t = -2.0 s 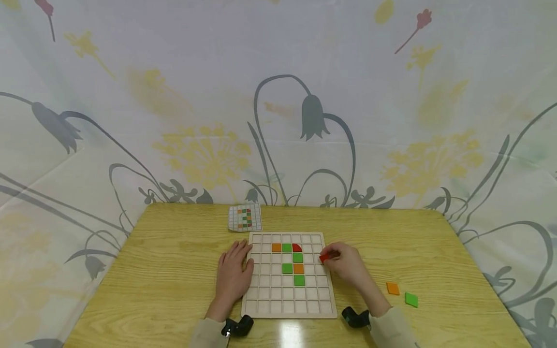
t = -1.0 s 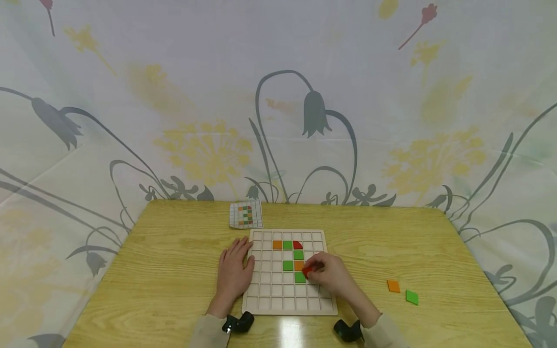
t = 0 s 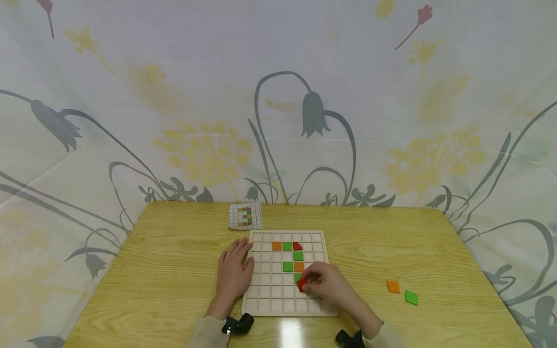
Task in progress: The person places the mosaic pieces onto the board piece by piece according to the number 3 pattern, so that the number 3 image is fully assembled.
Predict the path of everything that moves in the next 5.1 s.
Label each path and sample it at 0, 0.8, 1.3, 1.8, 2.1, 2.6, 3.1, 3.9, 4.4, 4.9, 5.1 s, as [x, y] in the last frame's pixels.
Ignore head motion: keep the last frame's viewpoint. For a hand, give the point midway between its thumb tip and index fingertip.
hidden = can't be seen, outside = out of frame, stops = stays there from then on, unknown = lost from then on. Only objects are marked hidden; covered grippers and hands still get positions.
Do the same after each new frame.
right hand: [304, 283] [302, 287] [302, 288] [301, 287] [303, 285] [306, 281] [329, 269] [378, 274] [392, 284] [396, 286] [401, 287]

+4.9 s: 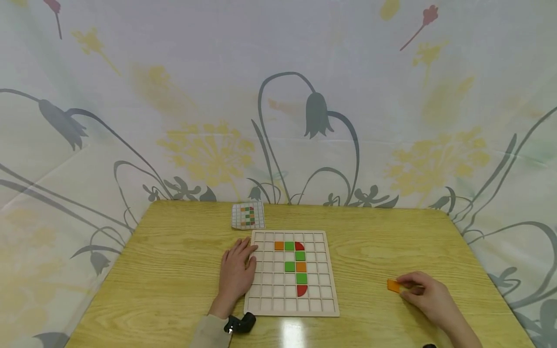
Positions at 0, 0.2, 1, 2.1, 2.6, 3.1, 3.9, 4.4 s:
green square mosaic tile: hidden hidden [416, 296] [405, 285] [371, 278] [342, 279] [312, 278] [298, 285]
right hand: [399, 287] [404, 288] [413, 293] [401, 283] [367, 277] [339, 279] [309, 278] [296, 284]

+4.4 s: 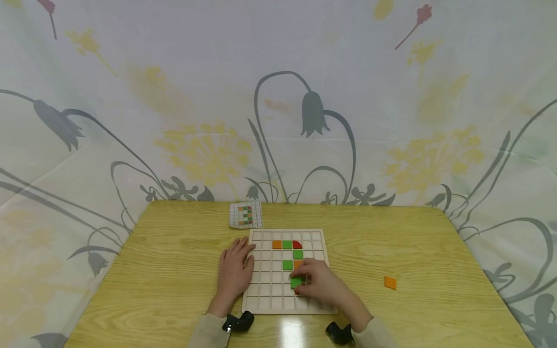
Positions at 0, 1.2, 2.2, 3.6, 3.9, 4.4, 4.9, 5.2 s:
right hand: [294, 283] [287, 289] [289, 284] [344, 263] [362, 262] [381, 266] [384, 270] [384, 274]

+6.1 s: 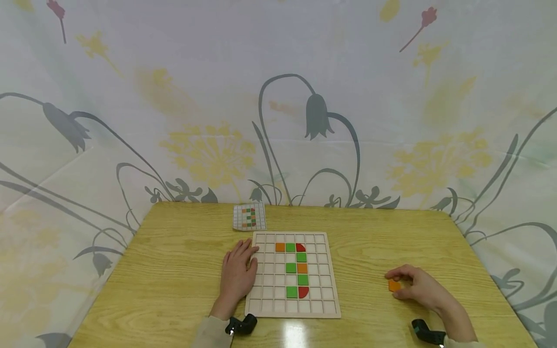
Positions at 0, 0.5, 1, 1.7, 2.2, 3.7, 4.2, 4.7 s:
orange square mosaic tile: [395, 285] [393, 285] [393, 283] [390, 280] [373, 274] [328, 274] [314, 276] [307, 278]
right hand: [389, 284] [389, 284] [388, 283] [385, 279] [369, 273] [324, 275] [312, 276] [304, 279]

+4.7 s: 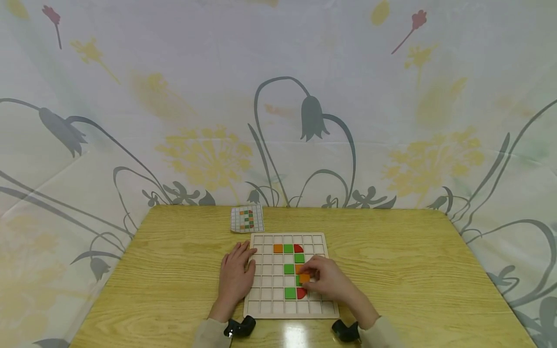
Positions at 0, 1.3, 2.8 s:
orange square mosaic tile: [305, 278] [280, 289] hidden
right hand: [302, 279] [278, 290] unknown

